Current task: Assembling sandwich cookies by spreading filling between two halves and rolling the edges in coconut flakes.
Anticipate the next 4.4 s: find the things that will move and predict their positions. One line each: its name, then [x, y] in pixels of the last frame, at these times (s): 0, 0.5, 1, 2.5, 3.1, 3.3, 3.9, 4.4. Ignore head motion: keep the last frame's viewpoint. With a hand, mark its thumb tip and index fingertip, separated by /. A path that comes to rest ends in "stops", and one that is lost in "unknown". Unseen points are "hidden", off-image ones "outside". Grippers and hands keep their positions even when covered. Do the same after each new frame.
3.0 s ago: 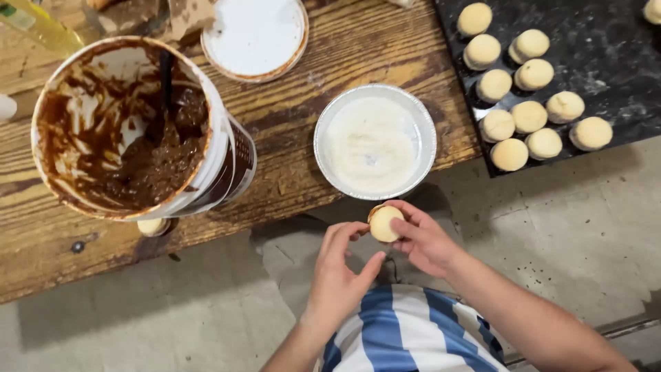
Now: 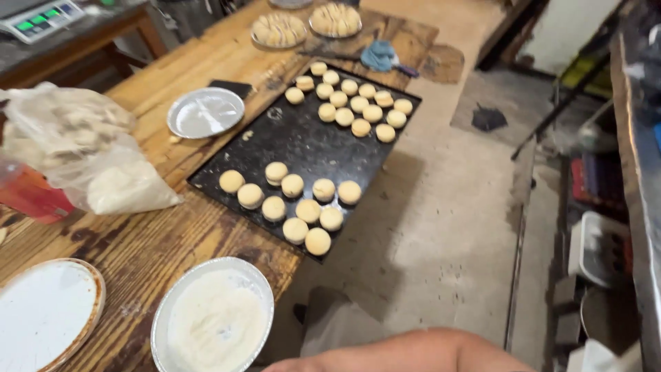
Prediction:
filled sandwich cookie: hidden outside outside [250, 364] [251, 352] [251, 350] [261, 363] [261, 367]

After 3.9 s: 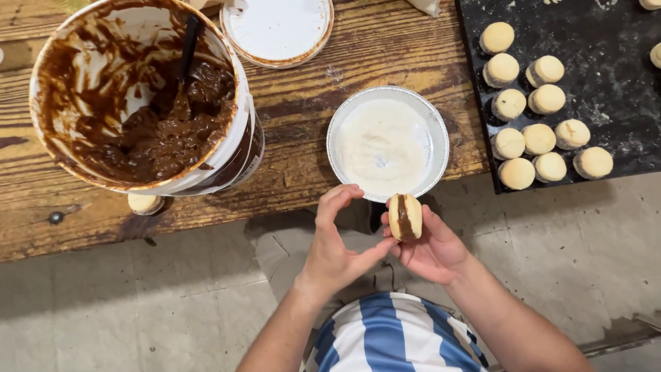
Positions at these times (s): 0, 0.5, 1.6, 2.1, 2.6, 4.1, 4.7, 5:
filled sandwich cookie: [405, 217] [400, 218] [395, 207] [399, 206] [430, 183] [402, 139] [404, 148] [407, 150]
left hand: [392, 239]/[347, 189] [387, 238]/[339, 187] [393, 262]/[393, 228] [378, 272]/[382, 237] [306, 238]/[306, 201] [328, 170]/[316, 140] stops
right hand: [426, 207]/[389, 201] [420, 211]/[385, 203] [414, 199]/[382, 199] [415, 198]/[388, 197] [443, 181]/[429, 171] [398, 155]/[395, 126] [406, 162]/[405, 137] [407, 164]/[403, 140]

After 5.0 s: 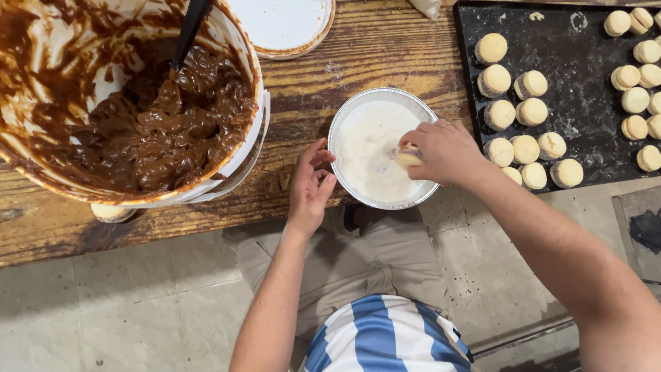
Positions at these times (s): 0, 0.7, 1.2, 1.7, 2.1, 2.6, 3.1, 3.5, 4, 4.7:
filled sandwich cookie: [409, 156] [374, 153] [381, 156] [381, 154] [372, 141] [380, 141] [380, 129] stops
right hand: [409, 171]/[404, 145] [379, 172]/[373, 142] [380, 170]/[375, 140] [383, 168]/[375, 140] [377, 159]/[369, 123] [382, 159]/[377, 130] [379, 148]/[376, 121] [382, 151]/[375, 122] [378, 149]/[373, 124] [382, 150]/[379, 119]

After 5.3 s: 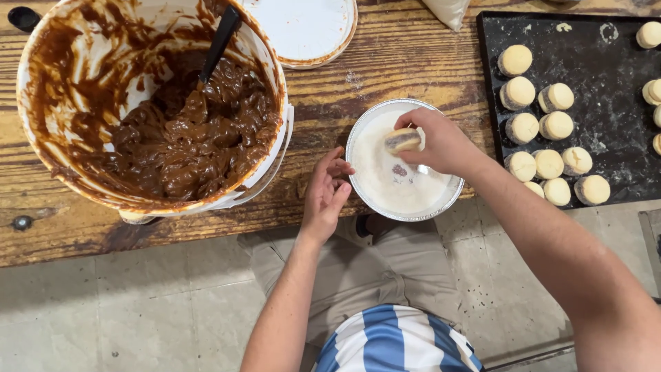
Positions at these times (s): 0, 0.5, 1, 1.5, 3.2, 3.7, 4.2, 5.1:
filled sandwich cookie: [403, 141] [410, 144] [444, 186] [444, 207] [548, 69] [562, 67] stops
round cookie half: [655, 91] [655, 91] [655, 91] [655, 91] [655, 91] outside [621, 94] [407, 232]
left hand: [347, 184]/[338, 150] [348, 185]/[339, 149] [339, 274]/[304, 211] [279, 262]/[219, 197] unknown
right hand: [405, 159]/[399, 131] [406, 164]/[401, 129] [443, 193]/[436, 156] [445, 215]/[437, 175] [537, 67]/[545, 46] outside [617, 105]/[629, 82] [424, 251]/[418, 214]

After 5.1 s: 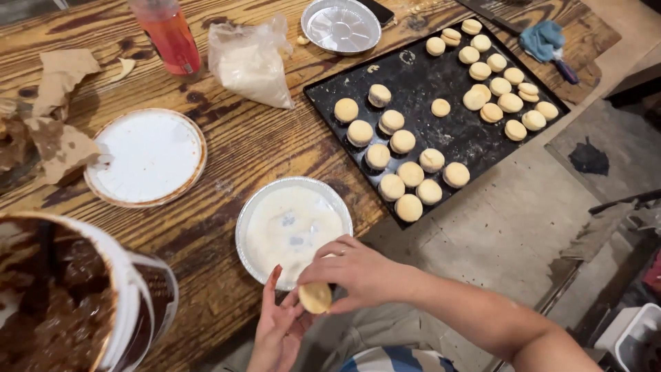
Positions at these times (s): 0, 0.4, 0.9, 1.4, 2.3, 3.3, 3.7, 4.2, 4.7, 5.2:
round cookie half: [315, 296] [260, 352] outside outside outside [188, 352] [199, 329] [187, 349] [195, 336] [184, 347]
black-handled spoon: [49, 271] [49, 271] [48, 282] [66, 278] [57, 317] [242, 238] [259, 225] [256, 257] [255, 293] [272, 299]
left hand: [292, 308]/[278, 267] [253, 365]/[239, 319] outside/[191, 344] outside/[167, 363] outside/[162, 365] [208, 355]/[179, 314] [212, 334]/[191, 293] [206, 355]/[177, 300] [219, 338]/[179, 295] [205, 350]/[179, 299]
right hand: [322, 312]/[301, 283] outside/[217, 350] [98, 266]/[16, 291] [45, 267]/[67, 262] [2, 336]/[60, 327] [245, 238]/[255, 257] [266, 224]/[271, 245] [270, 271]/[254, 258] [280, 312]/[255, 300] [298, 313]/[271, 309]

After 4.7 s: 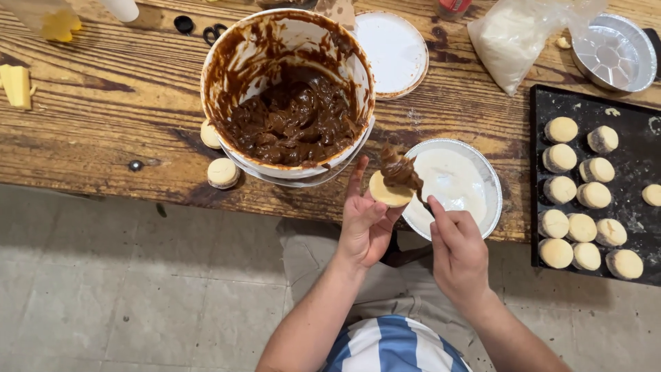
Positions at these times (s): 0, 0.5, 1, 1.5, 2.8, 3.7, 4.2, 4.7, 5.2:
round cookie half: [390, 188] [387, 187] [380, 190] [392, 201] [388, 200] [387, 205] [386, 228] [361, 235] [407, 219]
round cookie half: [653, 194] [653, 194] [653, 194] [653, 194] [653, 194] [653, 194] [653, 194] [653, 194] [638, 199]
black-handled spoon: [421, 199] [427, 214] [466, 223] [461, 233] [446, 218] [408, 125] hidden hidden hidden
left hand: [386, 207]/[363, 159] [381, 204]/[366, 161] [372, 208]/[357, 159] [381, 211]/[380, 174] [374, 210]/[375, 174] [369, 218]/[376, 174] [375, 241]/[383, 190] [354, 245]/[360, 199] [407, 227]/[401, 185]
right hand: [438, 226]/[433, 201] [444, 239]/[437, 217] [492, 251]/[482, 227] [489, 253]/[473, 230] [479, 235]/[456, 220] [437, 132]/[430, 123] [357, 65]/[366, 43] outside [627, 199]/[644, 191]

